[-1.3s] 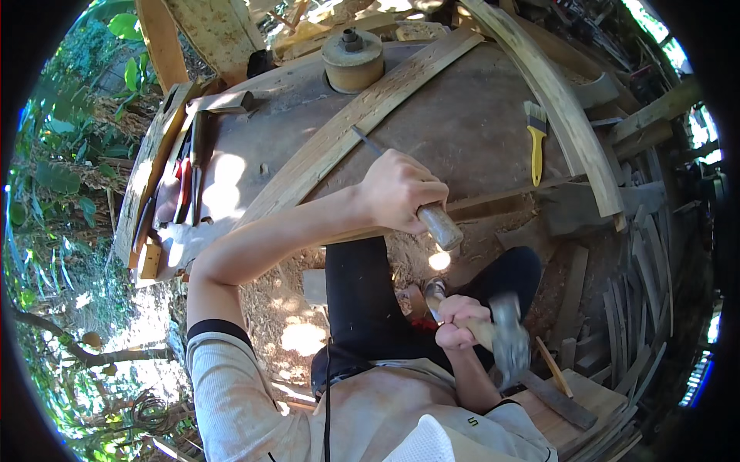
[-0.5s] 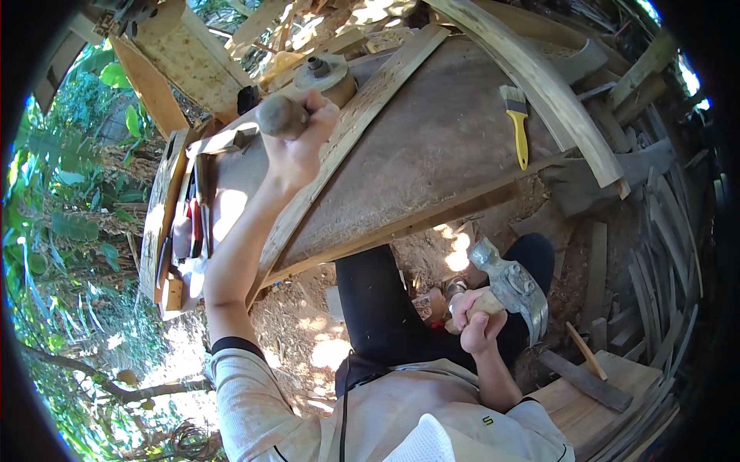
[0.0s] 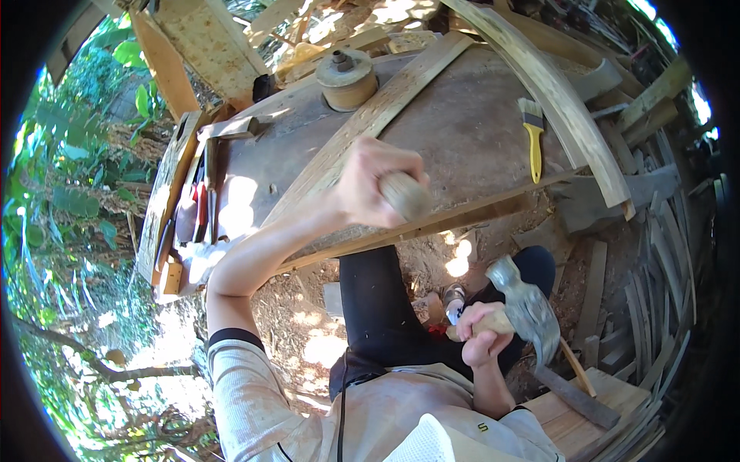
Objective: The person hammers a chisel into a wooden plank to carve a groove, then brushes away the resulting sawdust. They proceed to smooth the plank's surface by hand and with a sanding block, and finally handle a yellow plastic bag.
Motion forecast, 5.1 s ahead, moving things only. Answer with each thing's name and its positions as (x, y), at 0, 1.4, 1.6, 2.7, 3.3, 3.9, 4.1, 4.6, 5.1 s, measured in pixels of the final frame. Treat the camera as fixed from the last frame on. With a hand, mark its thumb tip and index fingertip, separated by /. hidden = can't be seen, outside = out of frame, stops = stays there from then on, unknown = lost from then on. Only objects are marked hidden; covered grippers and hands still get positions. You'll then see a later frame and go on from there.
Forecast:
wooden-handled chisel: (387, 180) (409, 207) (413, 206) (331, 118) (407, 186) (415, 194) (412, 193) (415, 194) (418, 206)
claw hammer: (495, 322) (485, 338) (483, 338) (494, 300) (510, 335) (482, 332) (470, 314) (487, 323) (491, 345)
left hand: (418, 196)/(404, 194) (431, 235)/(431, 224) (433, 235)/(432, 223) (356, 107)/(333, 126) (423, 202)/(414, 198) (425, 220)/(428, 208) (424, 221)/(427, 208) (428, 223)/(431, 210) (431, 233)/(433, 222)
right hand: (484, 341)/(475, 315) (461, 333)/(459, 325) (453, 324)/(453, 323) (481, 316)/(466, 308) (485, 355)/(482, 318) (444, 319)/(458, 316) (439, 304)/(449, 294) (457, 313)/(460, 313) (452, 324)/(455, 322)

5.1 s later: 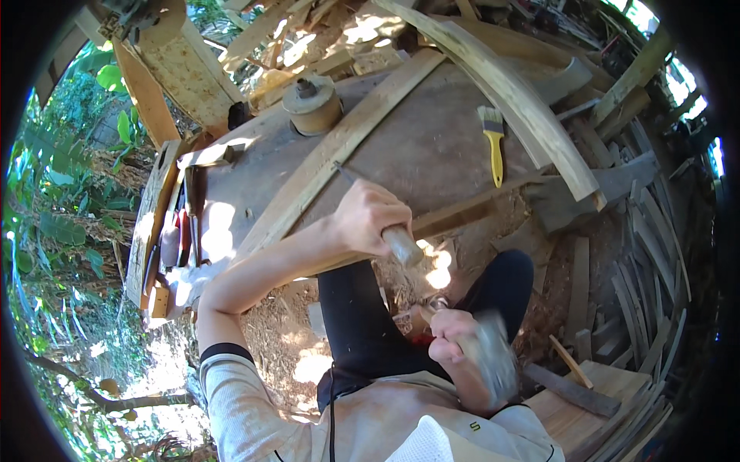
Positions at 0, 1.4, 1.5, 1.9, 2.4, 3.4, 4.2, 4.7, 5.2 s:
wooden-handled chisel: (379, 215) (268, 178) stops
claw hammer: (466, 343) (444, 286) (396, 269) (250, 193) (234, 224) stops
yellow-handled paintbrush: (494, 141) (494, 141) (494, 141) (500, 139) (489, 172) (306, 244) (299, 290) (272, 373) (285, 306)
long wooden plank: (324, 157) (324, 157) (324, 157) (324, 157) (319, 160) (318, 213) stops
left hand: (398, 240)/(398, 230) (408, 330)/(400, 276) (380, 313)/(372, 280) (249, 239)/(238, 236) (292, 240)/(260, 211) (336, 301)/(332, 285) (355, 288)/(349, 271) (337, 285)/(349, 273) (328, 297)/(341, 280)
right hand: (428, 326)/(431, 325) (411, 309)/(411, 293) (419, 308)/(423, 297) (492, 160)/(504, 166) (493, 205)/(496, 190) (292, 260)/(304, 252) (301, 327)/(288, 316) (301, 375)/(280, 376) (305, 351)/(284, 344)

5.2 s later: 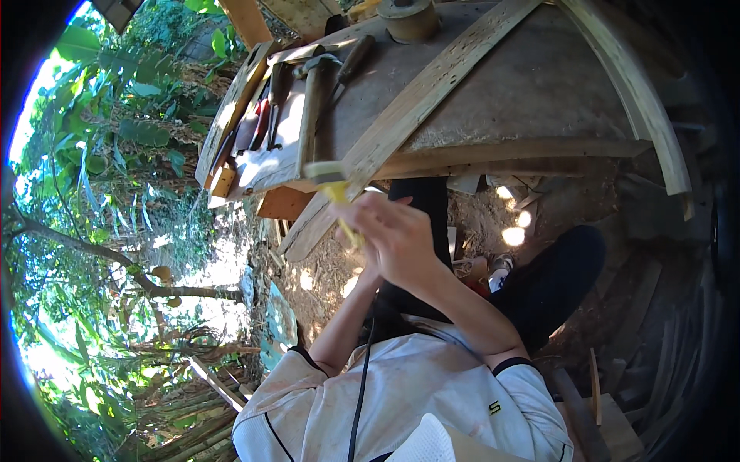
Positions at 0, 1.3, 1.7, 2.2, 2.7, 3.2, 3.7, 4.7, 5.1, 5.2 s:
yellow-handled paintbrush: (338, 194) (417, 125) (469, 90) (452, 110) (468, 102) (565, 64) (532, 54) outside outside outside
long wooden plank: (400, 118) (407, 106) (404, 131) (403, 130) (402, 136) (412, 132) (414, 130) (409, 133) (429, 131) (422, 130)
left hand: (391, 208)/(411, 199) (330, 192)/(358, 180) (302, 231)/(325, 230) (298, 217)/(313, 212) (287, 216)/(304, 215) (302, 208)/(314, 208) (297, 210)/(310, 210) (295, 216)/(306, 216) (310, 214)/(324, 211) (308, 215)/(321, 213)
right hand: (345, 250)/(326, 236) (409, 159)/(392, 139) (459, 102)/(456, 100) (462, 116)/(463, 108) (489, 98)/(483, 93) (568, 68)/(564, 67) (548, 48)/(544, 56) outside outside outside

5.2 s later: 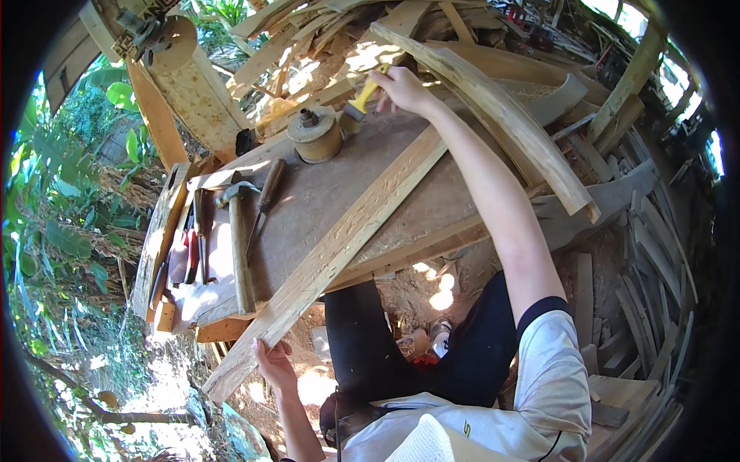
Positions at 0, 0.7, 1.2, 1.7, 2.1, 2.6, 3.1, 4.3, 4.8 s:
yellow-handled paintbrush: (363, 98) (360, 90) (471, 118) (387, 211) (318, 268) (360, 184) (356, 174) (440, 158) (453, 158)
long wooden plank: (342, 243) (345, 251) (348, 246) (328, 244) (314, 229) (307, 229) (293, 240) (309, 248) (306, 242)
left hand: (255, 339)/(267, 335) (254, 339)/(266, 336) (252, 336)/(262, 330) (261, 337)/(277, 329) (283, 331)/(297, 326) (276, 331)/(299, 323) (248, 346)/(257, 364) (225, 349)/(237, 361) (230, 351)/(240, 362)
right hand: (380, 71)/(383, 83) (355, 75)/(365, 82) (467, 91)/(470, 106) (399, 194)/(396, 202) (320, 280)/(325, 277) (356, 199)/(352, 196) (347, 201)/(349, 194) (439, 163)/(437, 164) (442, 171)/(441, 168)

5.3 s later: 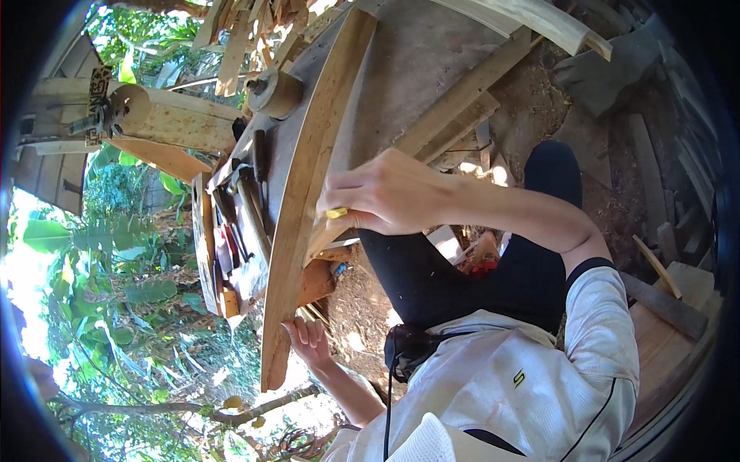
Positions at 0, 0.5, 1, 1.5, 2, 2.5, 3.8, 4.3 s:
yellow-handled paintbrush: (335, 214) (358, 91) (333, 158) (298, 258) (293, 230) (306, 250) (346, 113) (407, 93)
long wooden plank: (302, 191) (337, 197) (344, 190) (342, 181) (348, 175) (346, 180) (336, 195) (336, 200)
left hand: (281, 325)/(294, 330) (311, 339)/(281, 291) (310, 306)/(306, 296) (320, 296)/(325, 280) (329, 289)/(337, 280) (346, 273)/(345, 264) (307, 299)/(322, 283) (310, 294)/(322, 281)
right hand: (333, 194)/(321, 185) (349, 123)/(347, 114) (336, 165)/(347, 153) (316, 272)/(307, 267) (303, 234)/(312, 231) (305, 290)/(298, 284) (341, 89)/(346, 86) (423, 84)/(414, 83)

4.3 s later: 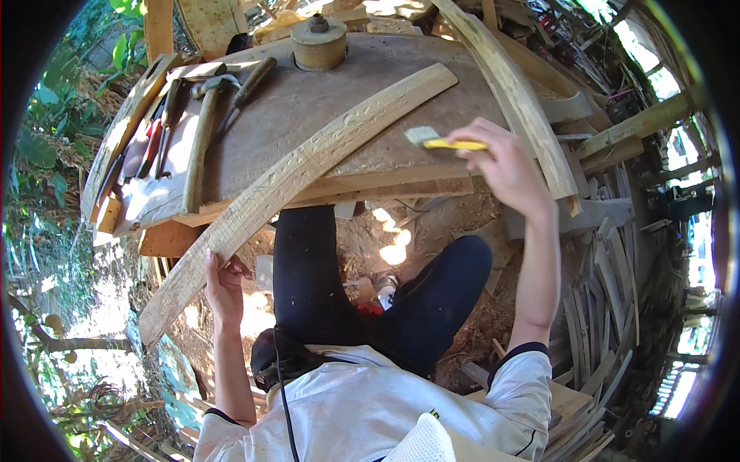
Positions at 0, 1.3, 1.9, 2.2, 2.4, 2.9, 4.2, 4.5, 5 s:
yellow-handled paintbrush: (443, 142) (429, 198) (388, 206) (488, 205) (480, 183) (411, 29) (309, 174) (323, 157) (258, 206)
long wooden plank: (289, 176) (289, 176) (281, 185) (283, 186) (281, 185) (298, 188) (296, 184) (299, 180) (294, 175)
left hand: (207, 254)/(224, 246) (208, 251)/(226, 243) (209, 251)/(229, 243) (211, 250)/(229, 242) (208, 254)/(226, 246) (208, 266)/(225, 259) (236, 240)/(258, 231) (269, 250)/(271, 237) (266, 251)/(265, 233)
right hand: (462, 148)/(452, 140) (467, 199)/(458, 193) (414, 213)/(409, 203) (499, 215)/(493, 206) (522, 209)/(513, 191) (418, 17)/(422, 20) (345, 157)/(351, 153) (319, 189)/(323, 184) (261, 225)/(256, 211)

